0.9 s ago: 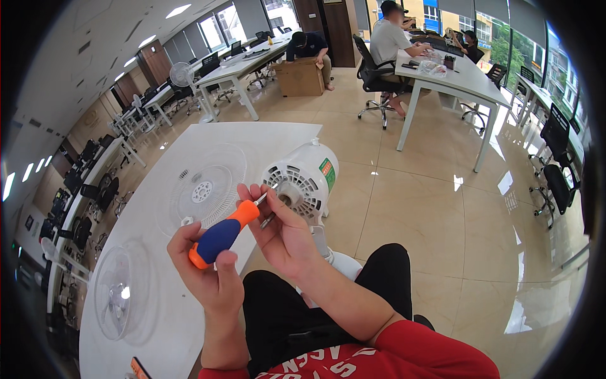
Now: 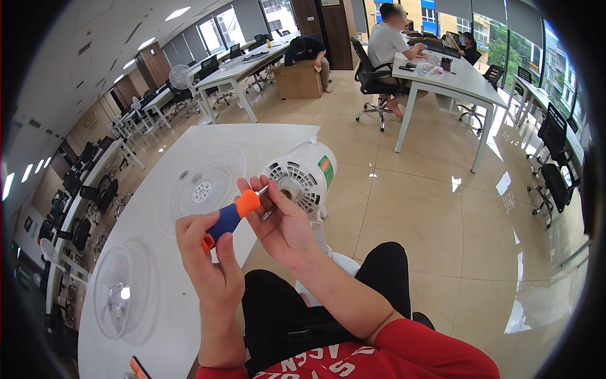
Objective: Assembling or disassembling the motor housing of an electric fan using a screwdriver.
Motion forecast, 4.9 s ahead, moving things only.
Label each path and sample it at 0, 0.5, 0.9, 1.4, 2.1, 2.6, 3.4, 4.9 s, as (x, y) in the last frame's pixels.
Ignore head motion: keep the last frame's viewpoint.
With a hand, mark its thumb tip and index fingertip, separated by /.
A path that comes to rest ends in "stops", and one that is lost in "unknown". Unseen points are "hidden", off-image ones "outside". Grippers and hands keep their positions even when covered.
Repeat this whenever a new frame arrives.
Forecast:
orange and blue screwdriver: (234, 214) (238, 220) (237, 217) (232, 217) (239, 216) (237, 213) (229, 213) (190, 281)
left hand: (227, 234)/(212, 212) (240, 239)/(204, 221) (241, 235)/(210, 227) (239, 239)/(205, 218) (246, 236)/(223, 210) (236, 235)/(229, 212) (230, 228)/(213, 199) (167, 291)/(161, 283)
right hand: (276, 181)/(264, 180) (279, 184)/(266, 187) (278, 182)/(261, 184) (273, 186)/(258, 187) (273, 185)/(258, 186) (268, 185)/(251, 188) (270, 187)/(250, 187) (180, 270)/(181, 274)

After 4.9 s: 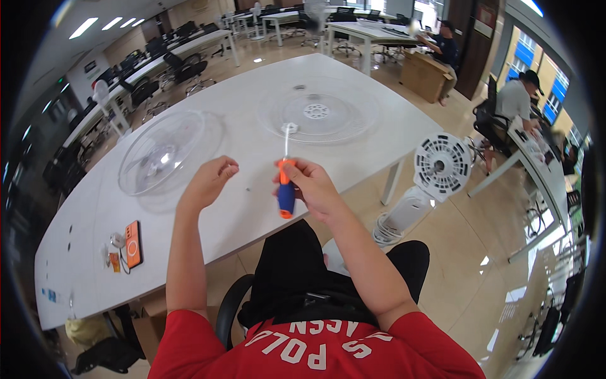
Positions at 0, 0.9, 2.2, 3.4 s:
orange and blue screwdriver: (286, 182) (290, 198) (288, 199) (375, 204)
small metal screw: (248, 189) (255, 191) (250, 183) (422, 184)
left hand: (241, 177)/(237, 166) (251, 192)/(251, 189) (263, 196)/(254, 167) (359, 227)/(355, 196)
right hand: (286, 165)/(278, 169) (281, 194)/(279, 198) (283, 200)/(274, 193) (414, 187)/(396, 179)

